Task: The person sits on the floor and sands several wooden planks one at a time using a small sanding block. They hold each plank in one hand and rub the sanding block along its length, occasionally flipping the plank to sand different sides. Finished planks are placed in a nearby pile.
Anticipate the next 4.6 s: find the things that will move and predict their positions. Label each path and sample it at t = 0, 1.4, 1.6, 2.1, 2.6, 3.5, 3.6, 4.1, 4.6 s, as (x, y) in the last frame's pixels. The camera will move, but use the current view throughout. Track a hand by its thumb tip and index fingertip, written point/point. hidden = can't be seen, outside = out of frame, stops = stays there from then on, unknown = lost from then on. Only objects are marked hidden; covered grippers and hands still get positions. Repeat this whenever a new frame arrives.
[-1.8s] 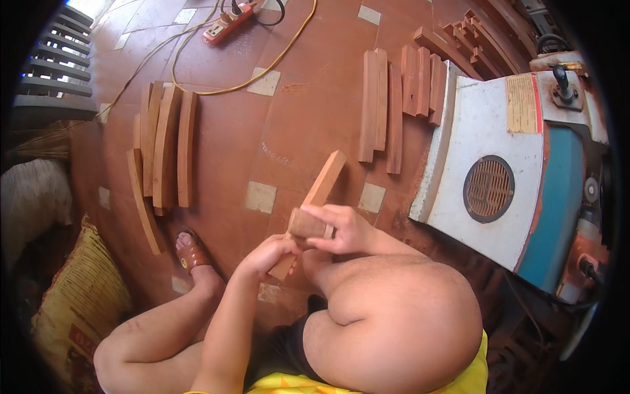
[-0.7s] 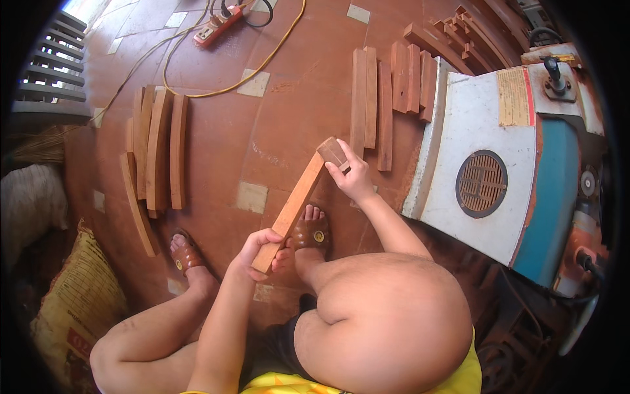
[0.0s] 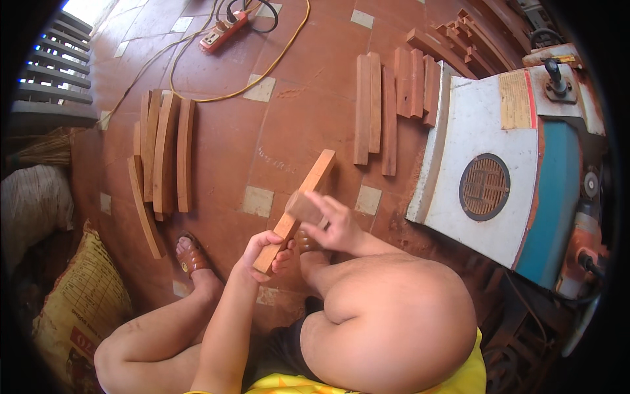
wooden plank: (295, 211) (296, 214) (298, 212) (302, 214) (299, 214) (303, 212) (300, 214) (279, 156) (244, 160)
small sanding block: (305, 210) (304, 216) (331, 176) (337, 170) (326, 183) (337, 163) (313, 196) (355, 174) (345, 188)
left hand: (276, 236)/(289, 244) (279, 241)/(288, 248) (279, 241)/(289, 247) (288, 244)/(292, 248) (285, 244)/(287, 247) (291, 243)/(294, 247) (288, 245)/(291, 249) (280, 221)/(272, 217) (257, 214)/(248, 214)
right hand: (304, 226)/(309, 189) (304, 231)/(305, 195) (324, 189)/(335, 158) (333, 182)/(342, 155) (322, 198)/(331, 167) (333, 173)/(343, 146) (313, 213)/(316, 177) (349, 183)/(360, 161) (340, 198)/(350, 173)

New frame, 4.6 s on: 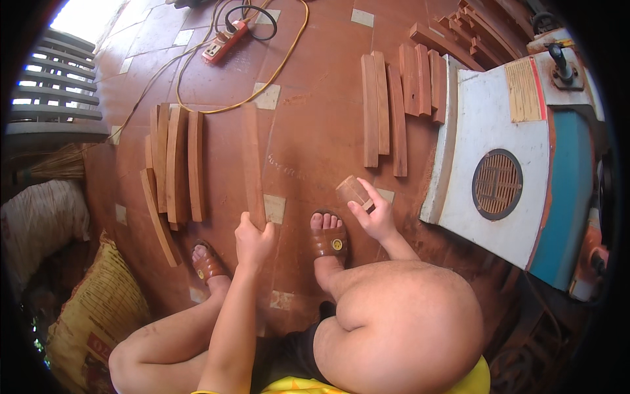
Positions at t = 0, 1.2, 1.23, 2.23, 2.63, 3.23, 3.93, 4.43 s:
wooden plank: (253, 169) (264, 178) (270, 180) (300, 202) (301, 205) (300, 208) stops
small sanding block: (354, 193) (355, 190) (356, 188) (303, 222) (306, 190) (302, 230) (318, 173) (301, 210)
left hand: (268, 222)/(259, 222) (272, 235)/(257, 232) (274, 237)/(258, 233) (291, 255)/(285, 247) (297, 254)/(288, 252) (290, 257)/(287, 255) stops
right hand: (350, 203)/(359, 178) (349, 201)/(357, 181) (350, 200)/(358, 180) (306, 235)/(307, 204) (306, 210)/(306, 177) (306, 237)/(296, 207) (313, 195)/(317, 163) (304, 222)/(298, 192)

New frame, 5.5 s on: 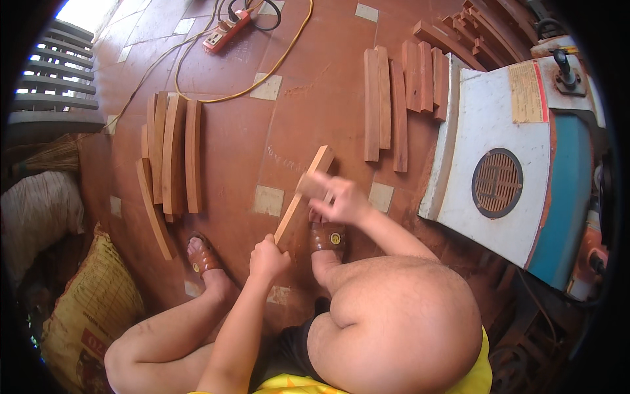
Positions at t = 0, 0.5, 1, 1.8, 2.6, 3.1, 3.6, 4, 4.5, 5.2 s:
wooden plank: (300, 203) (299, 203) (302, 204) (305, 203) (304, 207) (306, 206) (300, 210) (301, 212) (302, 214) (297, 217)
small sanding block: (313, 187) (333, 160) (324, 170) (337, 162) (322, 173) (333, 157) (333, 159) (334, 157) (326, 182) (311, 206)
left hand: (285, 252)/(272, 246) (284, 250)/(271, 242) (283, 247)/(271, 240) (291, 254)/(287, 250) (294, 258)/(292, 254) (296, 261)/(297, 255) (287, 269)/(299, 262) (285, 266)/(299, 261) (286, 267)/(305, 263) (278, 264)/(286, 267)
right hand: (311, 209)/(309, 176) (322, 180)/(328, 151) (318, 188)/(325, 159) (328, 181)/(335, 152) (316, 194)/(320, 164) (323, 176)/(333, 148) (326, 177)/(333, 148) (323, 173)/(331, 145) (321, 200)/(326, 165) (314, 221)/(310, 187)

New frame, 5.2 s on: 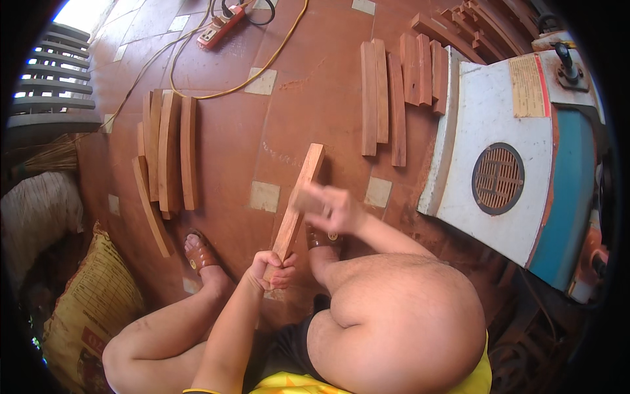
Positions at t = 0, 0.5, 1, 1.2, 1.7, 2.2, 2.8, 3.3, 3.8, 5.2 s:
wooden plank: (294, 213) (296, 212) (294, 210) (292, 212) (294, 213) (273, 170) (266, 173) (273, 204) (304, 159) (294, 205)
small sanding block: (308, 202) (321, 172) (324, 160) (297, 235) (298, 229) (331, 193) (336, 188) (317, 224) (304, 194) (302, 195)
left hand: (275, 261)/(283, 264) (274, 259)/(282, 263) (271, 259)/(278, 263) (269, 259)/(277, 263) (273, 260)/(279, 263) (280, 229)/(280, 226) (265, 230)/(260, 226) (232, 213)/(233, 194) (307, 232)/(302, 209) (283, 257)/(280, 248)
right hand: (311, 217)/(306, 183) (313, 193)/(319, 160) (315, 179)/(323, 147) (302, 240)/(292, 207) (301, 233)/(295, 200) (326, 205)/(335, 173) (328, 204)/(339, 177) (330, 235)/(314, 213) (307, 207)/(302, 192) (308, 209)/(299, 176)

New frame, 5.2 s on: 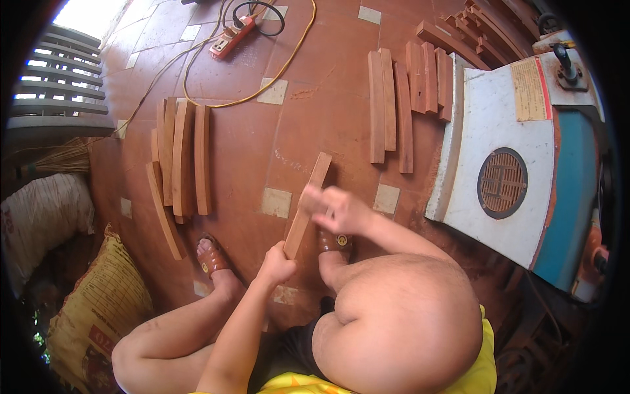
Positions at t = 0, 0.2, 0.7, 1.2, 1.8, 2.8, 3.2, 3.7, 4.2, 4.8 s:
wooden plank: (305, 211) (305, 213) (305, 212) (301, 220) (299, 225) stops
small sanding block: (313, 201) (321, 177) (328, 162) (324, 158) (300, 223) (302, 235) (303, 244) (303, 237) (310, 198) (326, 169)
left hand: (293, 261)/(291, 252) (293, 261)/(291, 251) (297, 266)/(298, 255) (280, 276)/(299, 265) (276, 277)/(293, 268) stops
right hand: (318, 214)/(310, 182) (320, 199)/(315, 166) (323, 185)/(320, 153) (322, 177)/(319, 147) (307, 232)/(293, 202) (311, 237)/(294, 209) (310, 252)/(293, 224) (312, 247)/(292, 223) (317, 215)/(305, 188) (320, 189)/(317, 161)

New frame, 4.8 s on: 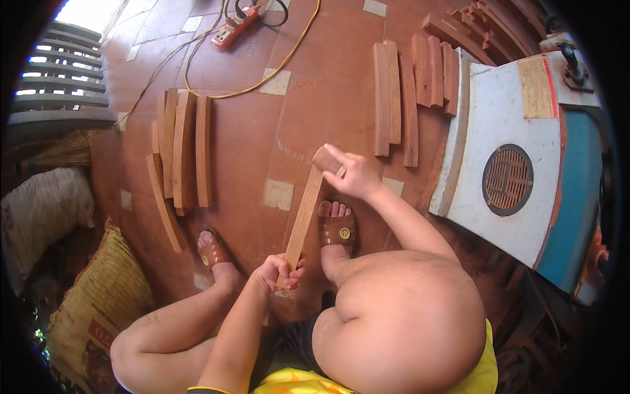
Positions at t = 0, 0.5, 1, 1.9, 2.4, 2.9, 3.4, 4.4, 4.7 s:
small sanding block: (329, 161) (315, 180) (309, 222) (304, 246) (312, 222) (321, 183) (333, 161) (314, 186) (328, 169)
right hand: (323, 181)/(320, 153) (315, 196)/(309, 166) (315, 238)/(296, 212) (313, 239)/(298, 211) (315, 230)/(303, 201) (319, 203)/(316, 172) (323, 182)/(326, 152) (314, 206)/(309, 174) (322, 190)/(323, 159)

